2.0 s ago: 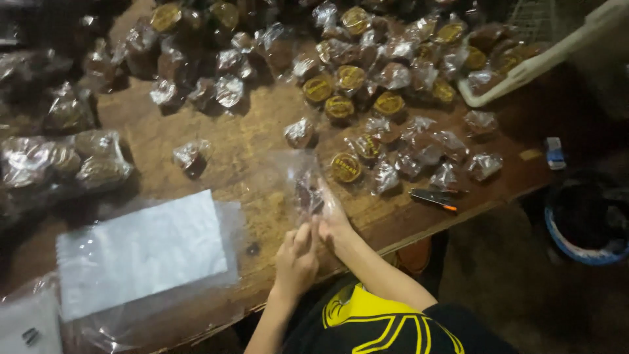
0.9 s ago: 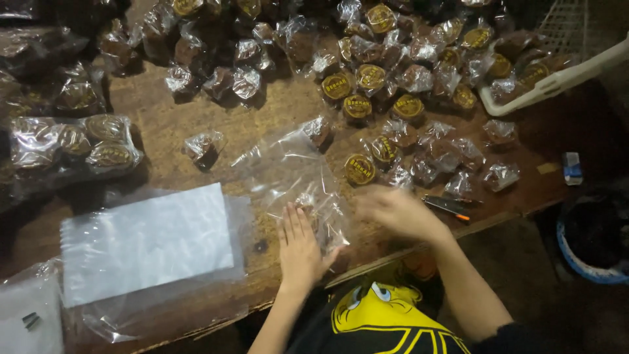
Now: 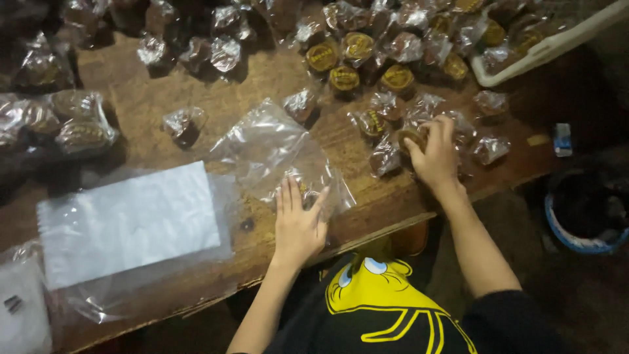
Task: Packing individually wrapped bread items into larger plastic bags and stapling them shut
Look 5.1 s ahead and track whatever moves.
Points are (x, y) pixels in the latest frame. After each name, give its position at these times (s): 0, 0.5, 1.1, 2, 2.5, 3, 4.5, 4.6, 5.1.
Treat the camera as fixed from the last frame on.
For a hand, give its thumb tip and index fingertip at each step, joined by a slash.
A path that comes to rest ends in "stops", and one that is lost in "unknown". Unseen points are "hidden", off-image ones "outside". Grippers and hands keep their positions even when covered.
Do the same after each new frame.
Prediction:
large clear plastic bag: (282, 164) (282, 165) (276, 161) (266, 167) (284, 171) (273, 153) stops
wrapped bread with yellow label: (300, 195) (299, 193) (302, 182) hidden hidden hidden (271, 172) stops
wrapped bread with yellow label: (413, 142) (365, 238) (332, 178) (316, 161) (310, 169) (312, 172) (300, 158) stops
wrapped brown bread: (433, 144) (373, 254) hidden hidden hidden hidden hidden hidden hidden
wrapped bread with yellow label: (397, 79) (397, 79) (397, 79) (397, 79) (397, 79) (397, 79) (435, 91) (434, 135) (383, 162)
left hand: (318, 219)/(324, 188) (329, 217)/(340, 189) (338, 204)/(327, 171) (337, 186)/(325, 157) (311, 169)/(316, 147) (320, 172)/(326, 149) (325, 203)/(331, 193) (324, 200)/(331, 191) (312, 205)/(321, 189)
right hand: (405, 142)/(425, 126) (364, 236)/(342, 221) (330, 178)/(346, 165) (327, 190)/(332, 185) (319, 181)/(323, 176) (287, 207)/(290, 206) (421, 101)/(424, 91) (422, 137)/(429, 126) (376, 153)/(396, 149)

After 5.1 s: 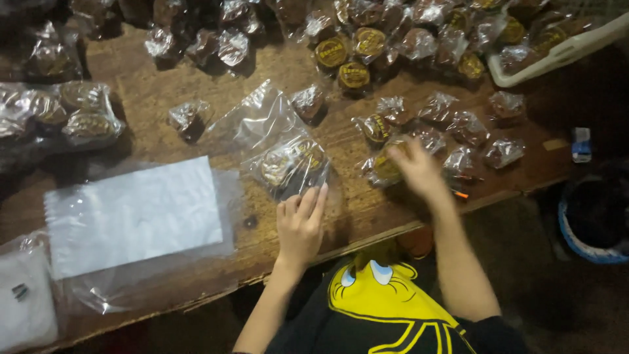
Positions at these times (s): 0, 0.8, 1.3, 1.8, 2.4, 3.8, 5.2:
large clear plastic bag: (275, 148) (275, 152) (271, 154) (278, 161) (268, 157) (304, 155) (317, 166)
wrapped bread with yellow label: (277, 169) (277, 169) (277, 169) (277, 169) (277, 169) hidden (249, 141)
wrapped bread with yellow label: (308, 157) (308, 157) (308, 157) (308, 157) (308, 157) (278, 122) (279, 118)
wrapped bread with yellow label: (390, 162) (418, 140) (379, 209) (346, 205) (300, 193) (307, 167) hidden
left hand: (316, 204)/(325, 188) (319, 217)/(334, 217) (315, 209)/(322, 198) (331, 215)/(337, 196) (325, 202)/(328, 195) (296, 138)/(298, 115) (301, 133)/(297, 111)
right hand: (383, 153)/(404, 149) (417, 141)/(439, 136) (382, 227)/(368, 199) (343, 200)/(342, 190) (330, 190)/(335, 168) (314, 188)/(322, 185) (304, 168)/(306, 171)

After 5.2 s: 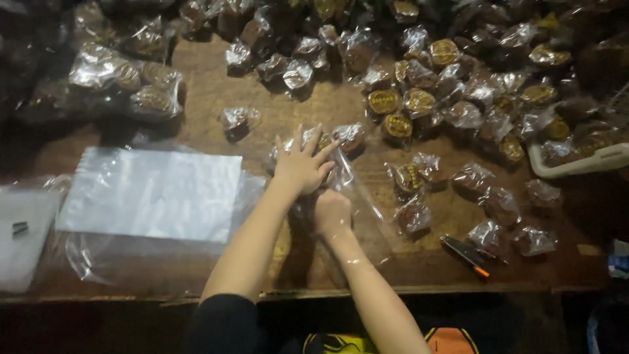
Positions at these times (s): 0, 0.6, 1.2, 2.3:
large clear plastic bag: (339, 202) (325, 201) (324, 206) (320, 194)
wrapped bread with yellow label: (397, 127) (397, 127) hidden (429, 179)
left hand: (335, 163)/(337, 144) (335, 161)/(340, 141) (335, 164)/(339, 145) (343, 255)/(344, 256)
right hand: (325, 201)/(325, 204) (409, 262)/(397, 253) (378, 126)/(383, 101) (401, 190)/(412, 173)

